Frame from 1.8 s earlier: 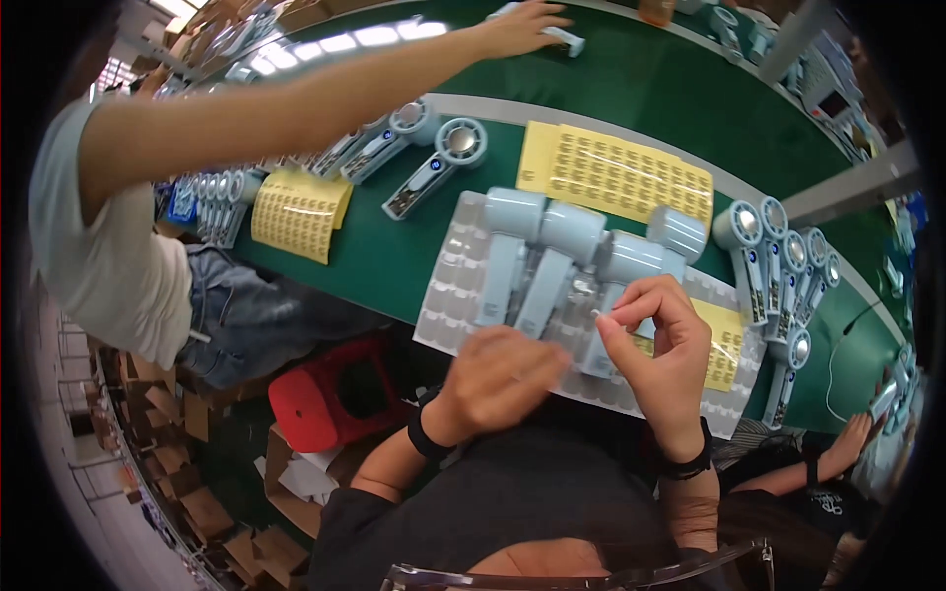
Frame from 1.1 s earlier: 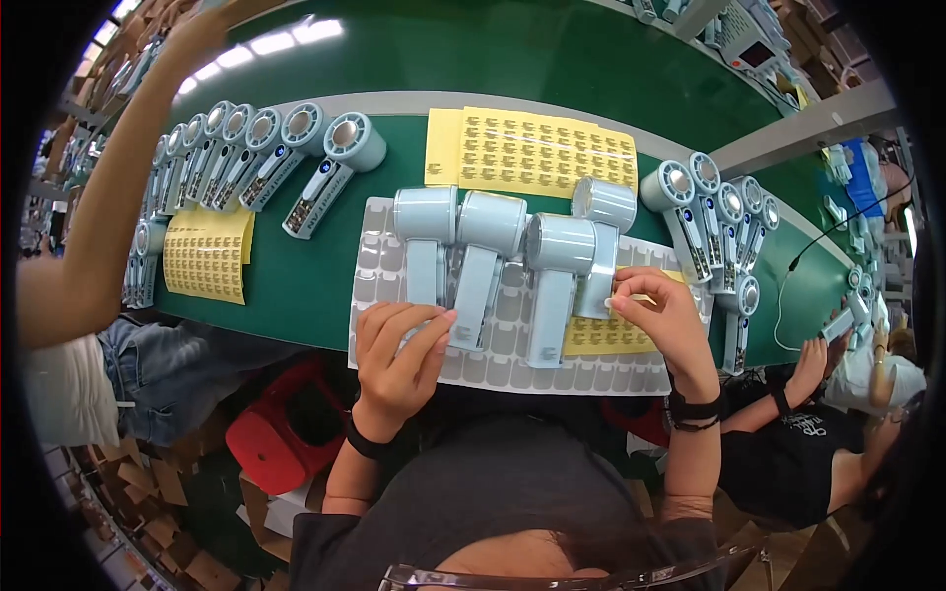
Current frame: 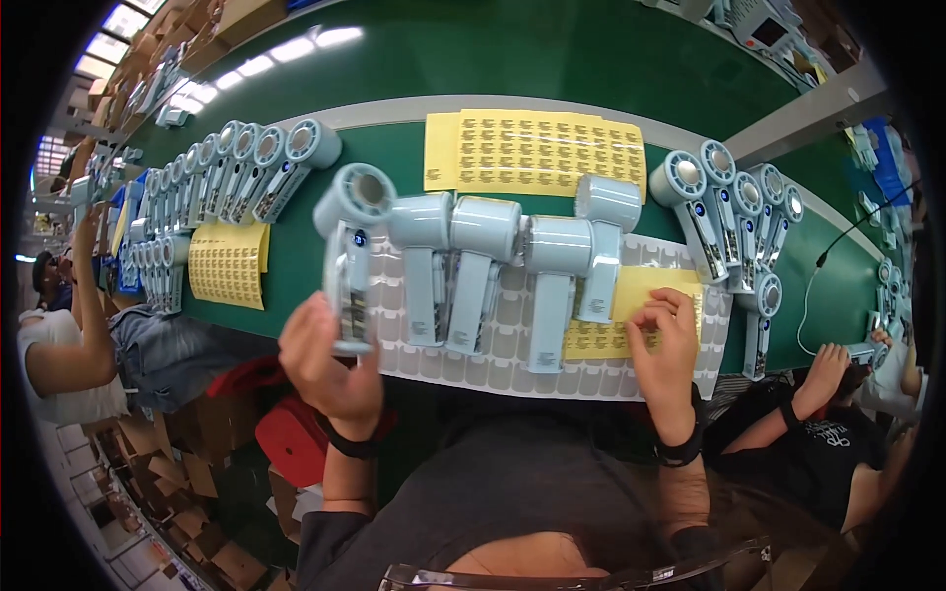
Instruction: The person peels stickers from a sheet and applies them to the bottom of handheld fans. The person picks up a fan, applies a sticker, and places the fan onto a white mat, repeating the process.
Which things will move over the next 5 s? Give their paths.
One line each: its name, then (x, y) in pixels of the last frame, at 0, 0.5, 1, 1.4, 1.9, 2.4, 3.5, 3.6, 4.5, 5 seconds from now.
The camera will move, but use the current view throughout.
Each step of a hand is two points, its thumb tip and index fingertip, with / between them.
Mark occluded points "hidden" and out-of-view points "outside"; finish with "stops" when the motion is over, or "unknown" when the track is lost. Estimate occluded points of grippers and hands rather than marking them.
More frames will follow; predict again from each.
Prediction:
light blue handheld fan: (353, 248) (440, 286) (409, 299) (339, 252) (320, 275) stops
light blue handheld fan: (296, 165) (296, 165) (296, 165) (296, 165) (296, 165) (301, 163) (504, 104) (504, 104) (497, 103) (524, 90)
light blue handheld fan: (259, 168) (259, 168) (259, 168) (259, 168) (259, 168) (259, 168) (259, 168) (259, 168) (259, 168) (287, 175)
left hand: (356, 316)/(336, 309) (466, 367)/(464, 359) (428, 374)/(410, 357) (357, 320)/(350, 292) (283, 228)/(255, 200) (289, 212)/(272, 191) (446, 156)/(492, 136) (445, 156)/(493, 137) (458, 169)/(494, 153) (285, 206)/(269, 178)
right hand: (634, 324)/(640, 322) (527, 371)/(533, 362) (547, 329)/(551, 324) (582, 322)/(587, 314) (562, 320)/(568, 316) (590, 326)/(595, 320) (505, 152)/(505, 158) (506, 151)/(505, 157) (521, 147)/(522, 156) (752, 214)/(733, 206)

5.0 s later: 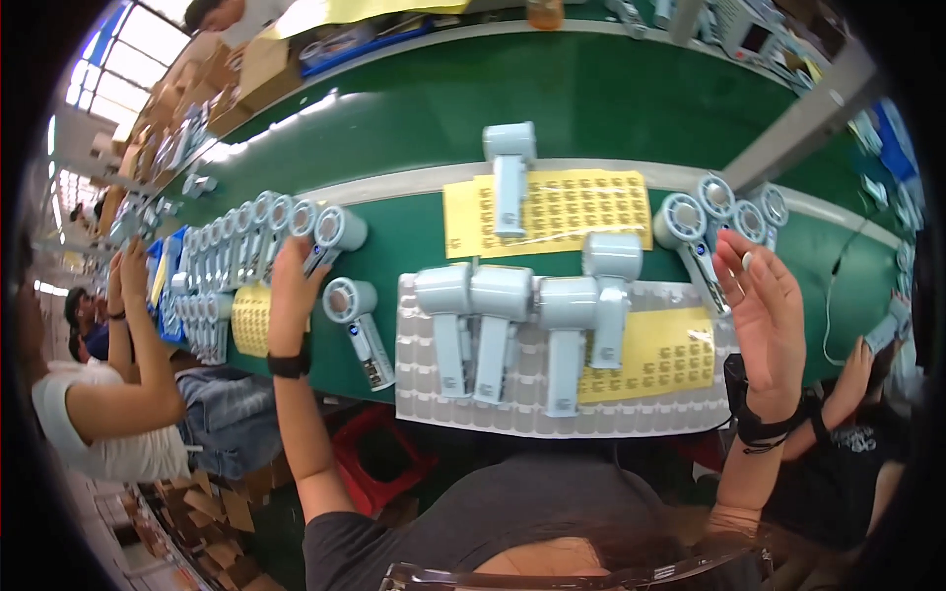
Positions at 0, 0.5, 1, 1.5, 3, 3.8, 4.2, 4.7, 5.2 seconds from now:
light blue handheld fan: (508, 171) (508, 171) (508, 171) (508, 171) (508, 171) (509, 199) stops
light blue handheld fan: (328, 241) (429, 150) (601, 172) (597, 178) (610, 169) (554, 206) stops
left hand: (328, 268)/(311, 243) (401, 205)/(392, 169) (562, 217)/(590, 167) (556, 232)/(595, 184) (586, 215)/(611, 183) (511, 173)/(508, 145) (539, 216)/(531, 147) (556, 433)/(567, 408) (563, 379)/(540, 346)
right hand: (745, 260)/(728, 254) (666, 349)/(675, 346) (659, 363)/(668, 360) (656, 387)/(663, 383) (613, 207)/(622, 205) (545, 196)/(561, 122) (656, 310)/(665, 303) (681, 379)/(686, 369) (690, 414)/(695, 406)

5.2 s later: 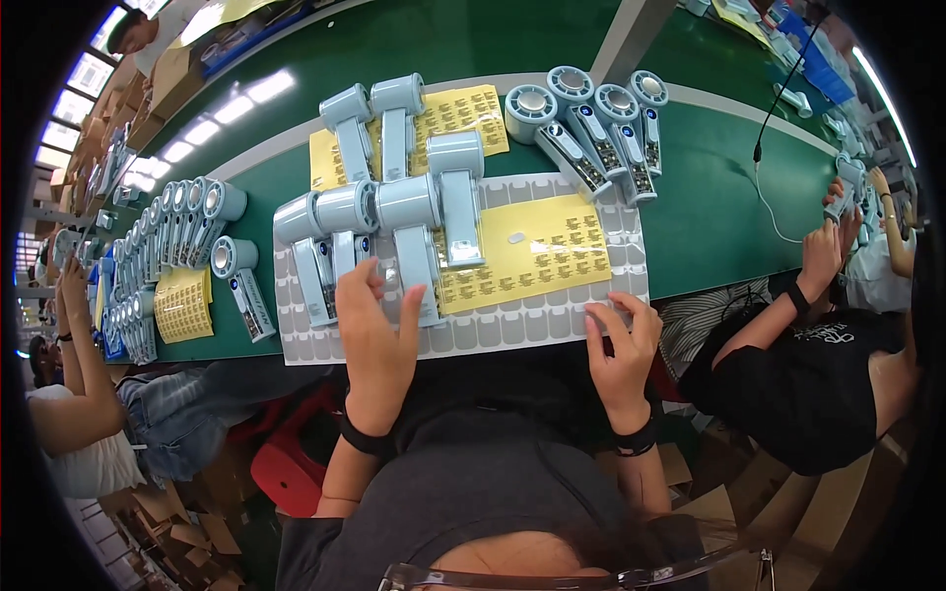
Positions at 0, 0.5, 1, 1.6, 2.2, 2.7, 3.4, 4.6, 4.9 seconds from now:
light blue handheld fan: (414, 236) (398, 238) (402, 254) (417, 256) (411, 259) (409, 253) (274, 85) (344, 25) (344, 25)
light blue handheld fan: (458, 188) (458, 188) (458, 188) (458, 188) (458, 188) (458, 188) (458, 188) (479, 244) (501, 243)
gray sticker: hidden hidden (527, 386) (486, 339) (484, 338) (458, 348) hidden hidden hidden
left hand: (424, 293)/(388, 259) (413, 266)/(382, 246) (383, 247)/(451, 237) (404, 235)/(477, 236) (408, 236)/(481, 238) (394, 238)/(467, 239) (283, 100)/(259, 94) (475, 295)/(481, 221) (502, 294)/(514, 230)
right hand: (598, 319)/(600, 308) (594, 319)/(598, 317) (537, 371)/(555, 353) (493, 333)/(510, 317) (494, 331)/(511, 314) (499, 289)/(535, 225) (605, 313)/(609, 301) (602, 321)/(611, 314) (609, 328)/(621, 322)

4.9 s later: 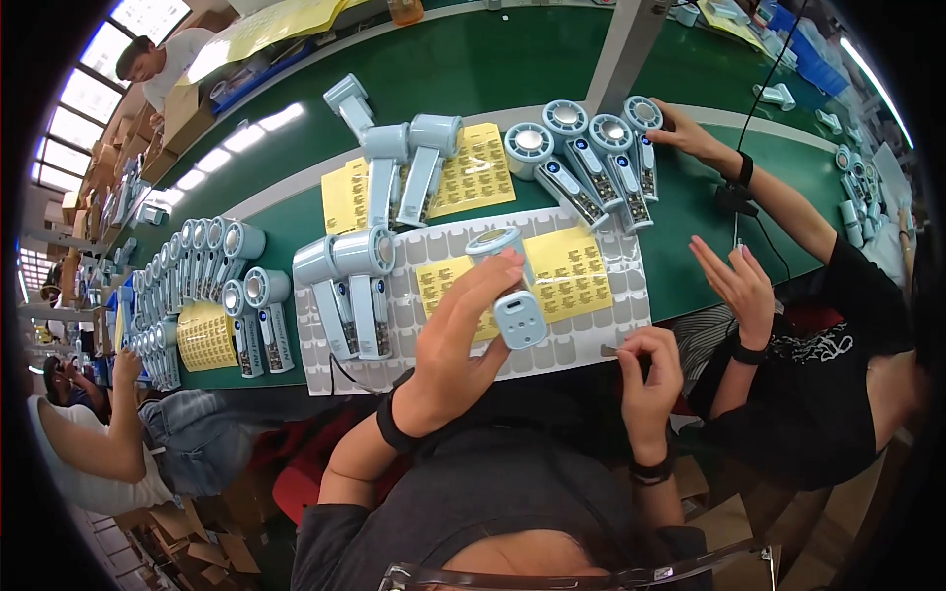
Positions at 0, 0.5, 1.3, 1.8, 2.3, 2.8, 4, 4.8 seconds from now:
light blue handheld fan: (365, 281) (365, 281) (365, 281) (365, 281) (365, 281) (365, 281) (440, 291) (437, 276)
light blue handheld fan: (507, 284) (520, 281) (511, 268) (406, 91) (378, 78) (544, 33) stops
gray sticker: (610, 350) (554, 337) (551, 322) hidden hidden hidden hidden hidden
gray sticker: hidden hidden hidden hidden hidden hidden (497, 350) (482, 323)
left hand: (512, 325)/(518, 271) (525, 327)/(549, 275) (526, 320)/(549, 268) (421, 136)/(453, 107) (362, 106)/(382, 73) (322, 346)/(344, 311) (452, 338)/(450, 273) (452, 328)/(464, 262)
right hand: (614, 350)/(625, 345) (559, 330)/(604, 271) (554, 319)/(607, 278) (605, 276)/(621, 258) (634, 314)/(632, 301) (634, 313)/(637, 299) (499, 349)/(536, 289) (484, 315)/(537, 268)

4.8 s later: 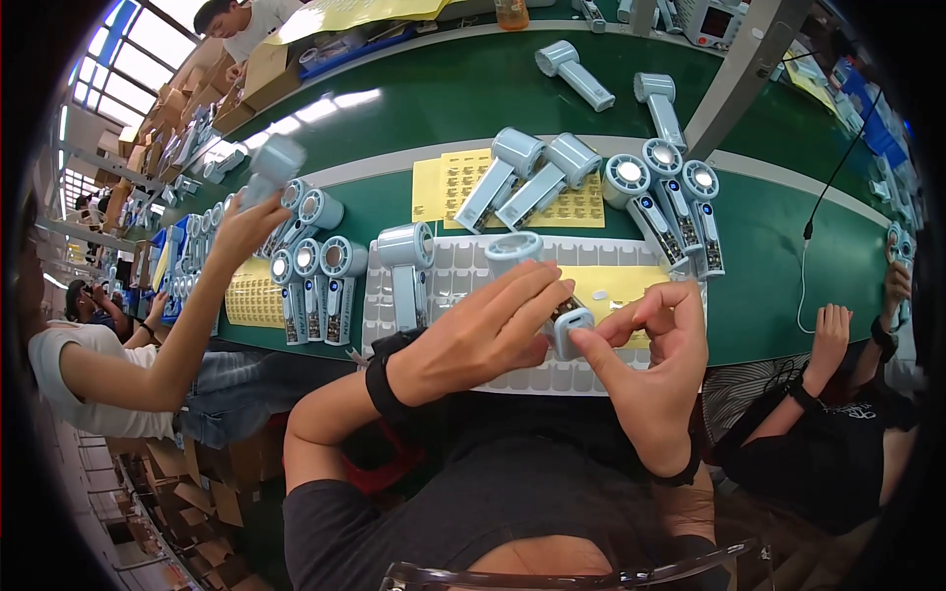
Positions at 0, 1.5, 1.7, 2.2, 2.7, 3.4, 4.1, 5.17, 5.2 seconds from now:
light blue handheld fan: (544, 288) (696, 79) stops
light blue handheld fan: (551, 177) (559, 172) (568, 175) (575, 164) (623, 239) (622, 275) (622, 275) (602, 77) (670, 75)
gray sticker: hidden hidden hidden (688, 324) (674, 329) (637, 309) (638, 311) hidden hidden
left hand: (533, 338)/(565, 279) (519, 203)/(540, 207) (525, 193)/(548, 201) (538, 194)/(569, 204) (607, 275)/(608, 214) (610, 319)/(638, 278) (613, 321)/(641, 283) (521, 104)/(554, 86) (518, 111)/(550, 89)
right hand: (576, 333)/(633, 299) (686, 320)/(692, 309) (684, 323)/(690, 314) (697, 323)/(701, 320) (684, 318)/(711, 291) (643, 303)/(700, 284) (641, 305)/(698, 287) (703, 323)/(707, 311) (703, 324)/(707, 313)

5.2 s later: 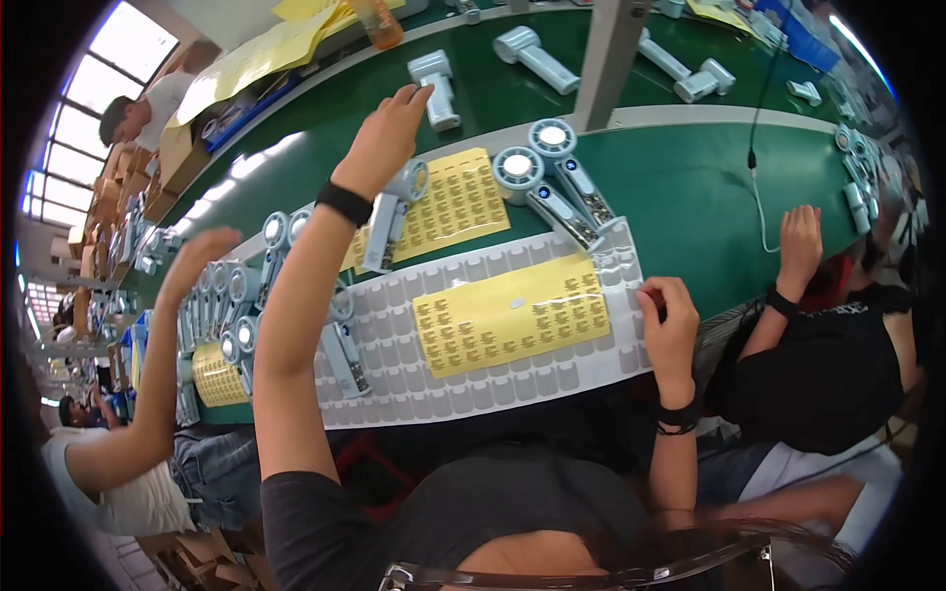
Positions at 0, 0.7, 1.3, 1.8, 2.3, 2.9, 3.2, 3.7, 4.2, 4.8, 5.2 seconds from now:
light blue handheld fan: (341, 343) (341, 343) (341, 343) (341, 343) (341, 343) (341, 343) (314, 336) (315, 330) (402, 315) (410, 315) (413, 269)
light blue handheld fan: (392, 211) (417, 214) (467, 266) (456, 251) (382, 99) stops
gray sticker: hidden (630, 299) (502, 302) (501, 292) hidden hidden hidden hidden hidden hidden hidden
gray sticker: hidden hidden hidden hidden hidden hidden hidden hidden (456, 352) (445, 341) (493, 304)
left hand: (401, 132)/(428, 100) (419, 249)/(434, 199) (476, 308)/(491, 243) (475, 300)/(488, 237) (389, 124)/(411, 100) (287, 314)/(313, 263) (313, 347)/(327, 306) (351, 371)/(371, 335) (436, 341)/(409, 292) (450, 350)/(429, 297) (457, 308)/(448, 257)
right hand: (646, 295)/(647, 282) (639, 299)/(650, 292) (504, 298)/(560, 250) (517, 276)/(562, 251) (649, 293)/(648, 281) (661, 323)/(662, 312) (660, 319)/(660, 314) (663, 324)/(670, 317) (454, 340)/(494, 290) (444, 334)/(497, 287) (512, 260)/(542, 227)

